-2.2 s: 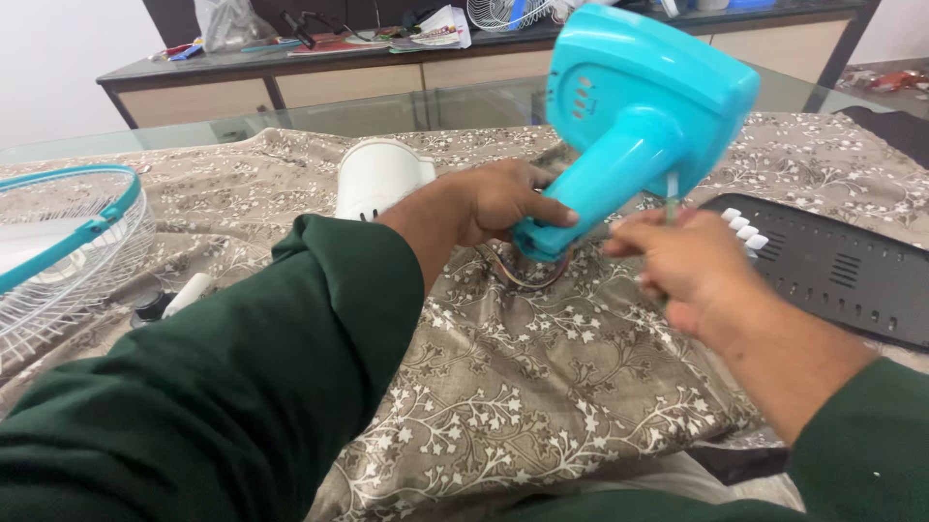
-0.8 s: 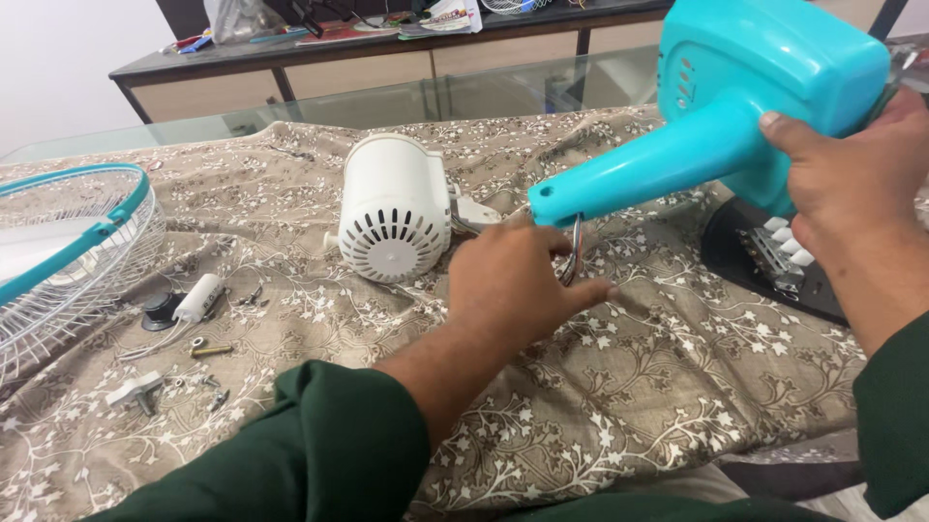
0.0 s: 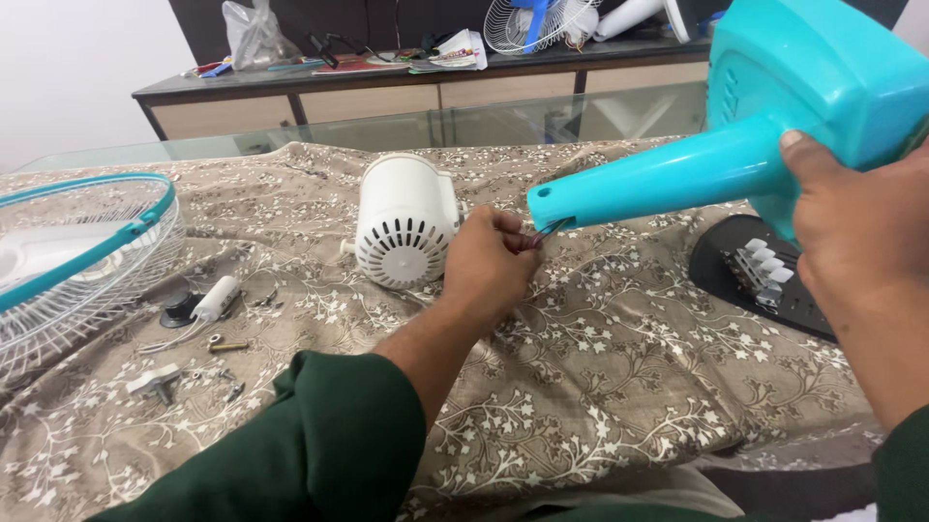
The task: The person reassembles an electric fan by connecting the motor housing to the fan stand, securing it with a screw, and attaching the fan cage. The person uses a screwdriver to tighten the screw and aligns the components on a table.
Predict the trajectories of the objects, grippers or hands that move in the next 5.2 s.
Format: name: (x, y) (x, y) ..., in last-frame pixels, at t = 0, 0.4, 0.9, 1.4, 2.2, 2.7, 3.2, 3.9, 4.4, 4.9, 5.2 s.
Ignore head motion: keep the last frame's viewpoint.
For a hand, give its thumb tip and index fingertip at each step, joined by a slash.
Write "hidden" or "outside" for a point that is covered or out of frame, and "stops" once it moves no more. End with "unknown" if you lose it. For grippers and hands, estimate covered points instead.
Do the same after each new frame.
turquoise fan stand: (762, 138) (755, 141) (671, 146) (656, 191) (645, 185) (664, 182) (665, 153) (631, 173) (645, 181) (660, 188) (661, 188)
white motor housing with wires: (405, 220) (405, 220) (405, 220) (405, 220) (405, 220) (405, 220) (405, 220) (405, 220) (405, 220) (415, 196) (410, 189)
left hand: (541, 251)/(518, 228) (555, 220)/(500, 212) (545, 232)/(551, 230) (529, 173)/(552, 179) (621, 240)/(570, 200) (615, 249)/(580, 225) (618, 201)/(582, 171) (659, 172)/(589, 159) (705, 186)/(633, 183) (517, 230)/(496, 198) (486, 224)/(488, 205)
right hand: (792, 144)/(875, 97) (767, 160)/(842, 115) (603, 223)/(629, 207) (579, 247)/(609, 238) (617, 250)/(626, 243) (625, 247)/(632, 239) (628, 227)/(618, 252) (747, 228)/(725, 245) (707, 203)/(704, 202) (747, 209)/(736, 196) (705, 230)/(708, 202)

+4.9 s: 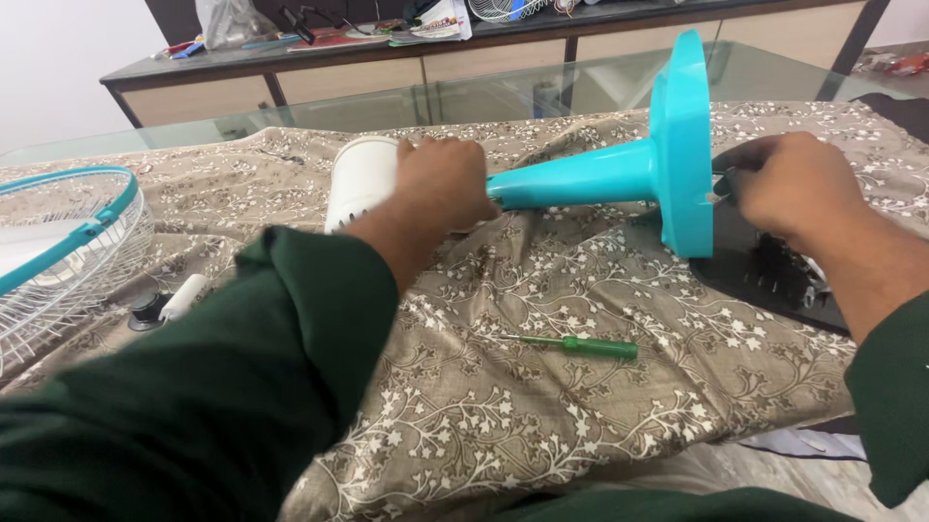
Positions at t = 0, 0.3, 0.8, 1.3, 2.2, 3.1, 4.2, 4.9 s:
turquoise fan stand: (646, 162) (646, 162) (647, 165) (658, 161) (657, 162) (642, 153) (631, 154) (634, 146)
white motor housing with wires: (372, 186) (371, 176) (372, 178) (373, 181) (367, 179) (358, 189) (357, 214) (341, 217)
left hand: (494, 214)/(471, 181) (464, 208)/(465, 188) (483, 216)/(470, 180) (492, 214)/(468, 187) (468, 218)/(465, 172) (450, 213)/(458, 189) (397, 243)/(388, 164) (389, 225)/(360, 157)
right hand: (737, 181)/(725, 168) (693, 205)/(697, 175) (673, 198)/(681, 174) (699, 209)/(705, 170) (691, 213)/(689, 177) (692, 197)/(682, 157) (547, 156)/(541, 214) (567, 141)/(558, 169)

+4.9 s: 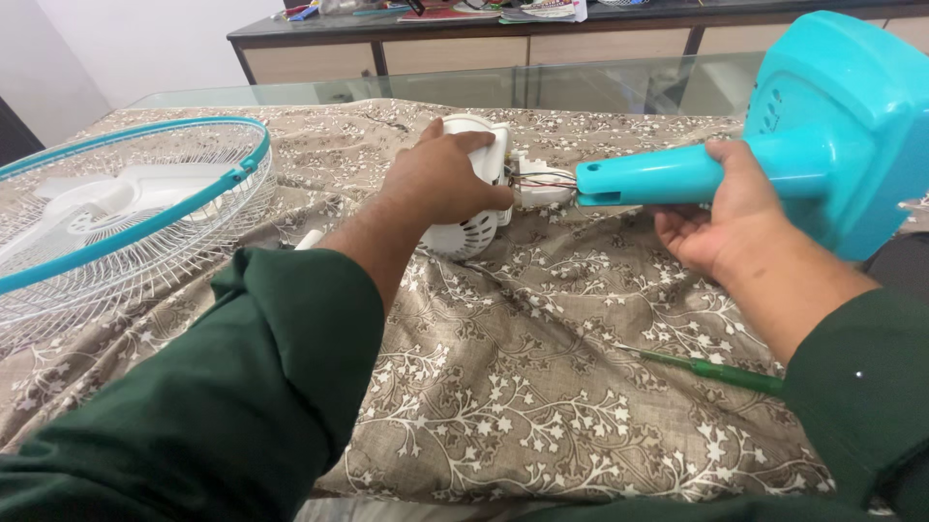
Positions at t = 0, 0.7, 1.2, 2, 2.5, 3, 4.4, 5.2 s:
turquoise fan stand: (791, 157) (796, 163) (792, 153) (775, 153) (767, 153) (768, 144) (755, 99) (746, 129)
white motor housing with wires: (467, 191) (445, 173) (442, 173) (440, 176) (436, 179) (431, 175) (425, 174) (422, 174)
left hand: (509, 206)/(487, 134) (542, 217)/(548, 182) (535, 221)/(547, 192) (534, 199)/(525, 192) (535, 215)/(535, 206) (522, 211)/(523, 198) (509, 219)/(513, 198) (536, 188)/(495, 188)
right hand: (711, 142)/(687, 172) (738, 139)/(678, 176) (727, 126)/(684, 172) (704, 123)/(667, 164) (692, 126)/(664, 161) (680, 115)/(662, 156) (662, 97)/(658, 124) (656, 116)/(637, 135)

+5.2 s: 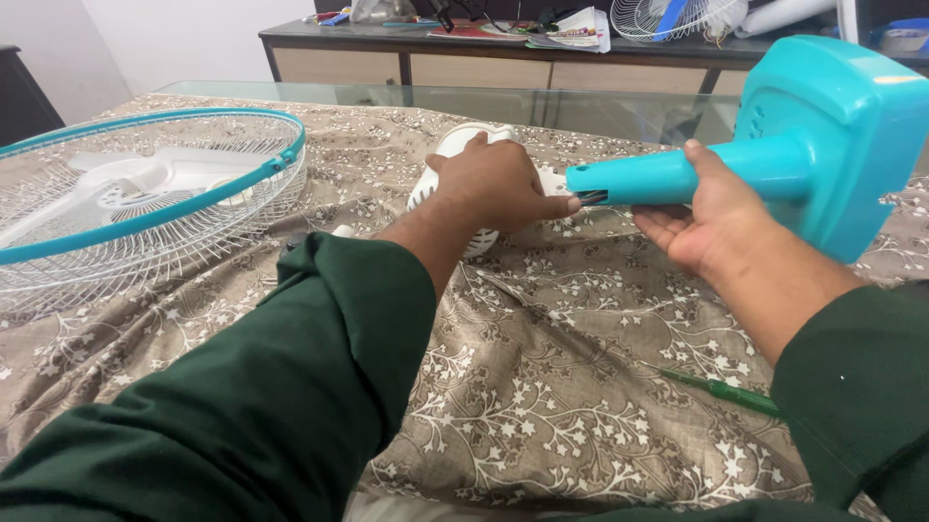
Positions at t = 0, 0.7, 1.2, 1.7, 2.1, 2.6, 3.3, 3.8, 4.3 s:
turquoise fan stand: (777, 162) (773, 160) (746, 170) (743, 175) (734, 180) (745, 184) (738, 188) (732, 189) (740, 198)
white motor housing with wires: (457, 181) (472, 188) (471, 192) stops
left hand: (570, 204)/(526, 201) (544, 229)/(554, 168) (540, 211)/(545, 170) (553, 216)/(547, 173) (554, 215)/(565, 171) (557, 224)/(563, 178) (560, 224)/(564, 178) (561, 209)/(568, 171) (552, 208)/(570, 175)
right hand: (689, 144)/(667, 161) (684, 142)/(663, 160) (669, 150)/(653, 169) (661, 153)/(641, 174) (662, 163)/(628, 196) outside (769, 201)/(762, 179) (784, 234)/(796, 196) (804, 246)/(812, 228)

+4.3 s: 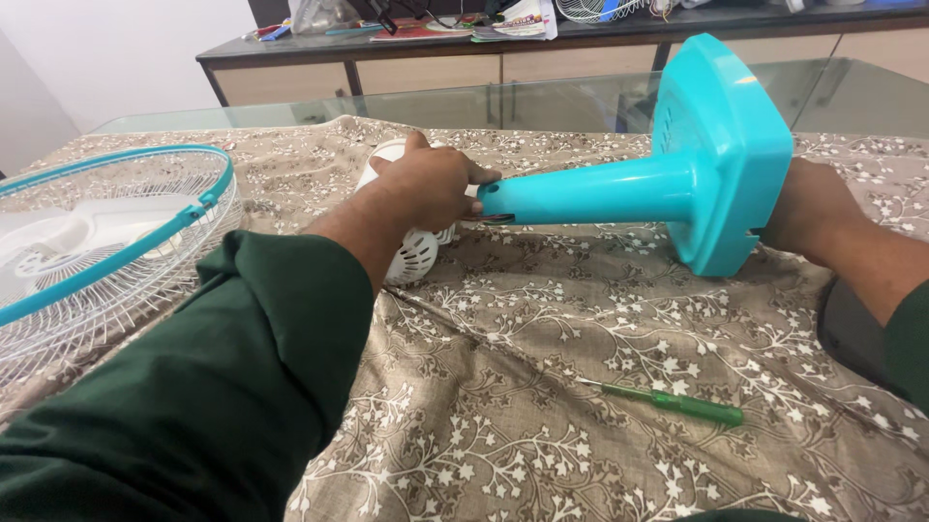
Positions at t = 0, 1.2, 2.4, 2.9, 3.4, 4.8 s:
turquoise fan stand: (679, 177) (643, 173) (666, 171) stops
left hand: (482, 218)/(498, 180) (472, 208)/(452, 159) (198, 368)/(195, 349) (252, 356)/(254, 340) (252, 349)/(255, 334) (347, 217)/(368, 244)
right hand: (743, 218)/(750, 199) (645, 180)/(694, 134) (291, 379)/(263, 367) (303, 379)/(272, 369) (364, 357)/(367, 337) (625, 282)/(616, 279)

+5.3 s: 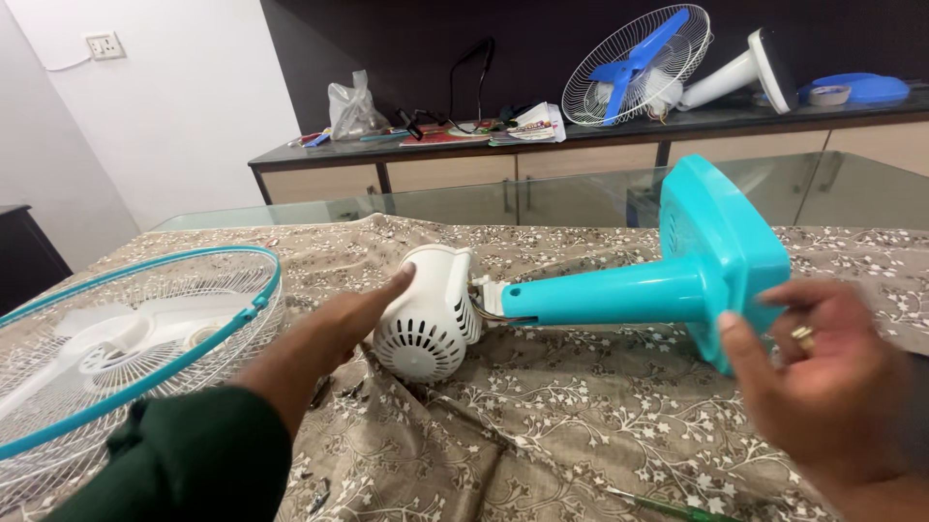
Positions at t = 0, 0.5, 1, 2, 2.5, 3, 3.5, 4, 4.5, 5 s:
turquoise fan stand: (682, 276) (679, 276) (674, 278) (672, 283) (716, 284) (725, 278) stops
white motor housing with wires: (428, 315) (427, 313) (426, 307) (429, 307) (455, 319) (456, 332) stops
small metal nut: (329, 449) (329, 449) (329, 449) (329, 449) (329, 449) (329, 449) (389, 399) (391, 354) (569, 373) hidden
left hand: (404, 277)/(384, 318) (436, 293)/(415, 326) (458, 368)/(382, 339) (462, 363)/(376, 301) (490, 374)/(396, 320) (368, 342)/(362, 344) (389, 409)/(383, 407) (381, 349)/(408, 362) (554, 373)/(574, 385) (566, 350)/(571, 344)
right hand: (731, 328)/(777, 317) (688, 329)/(744, 278) (697, 318)/(707, 314) (691, 319)/(701, 308) (750, 321)/(756, 300) (841, 286)/(850, 272) (689, 320)/(677, 312) (648, 437)/(661, 432) (654, 431)/(647, 416) (579, 303)/(580, 275)

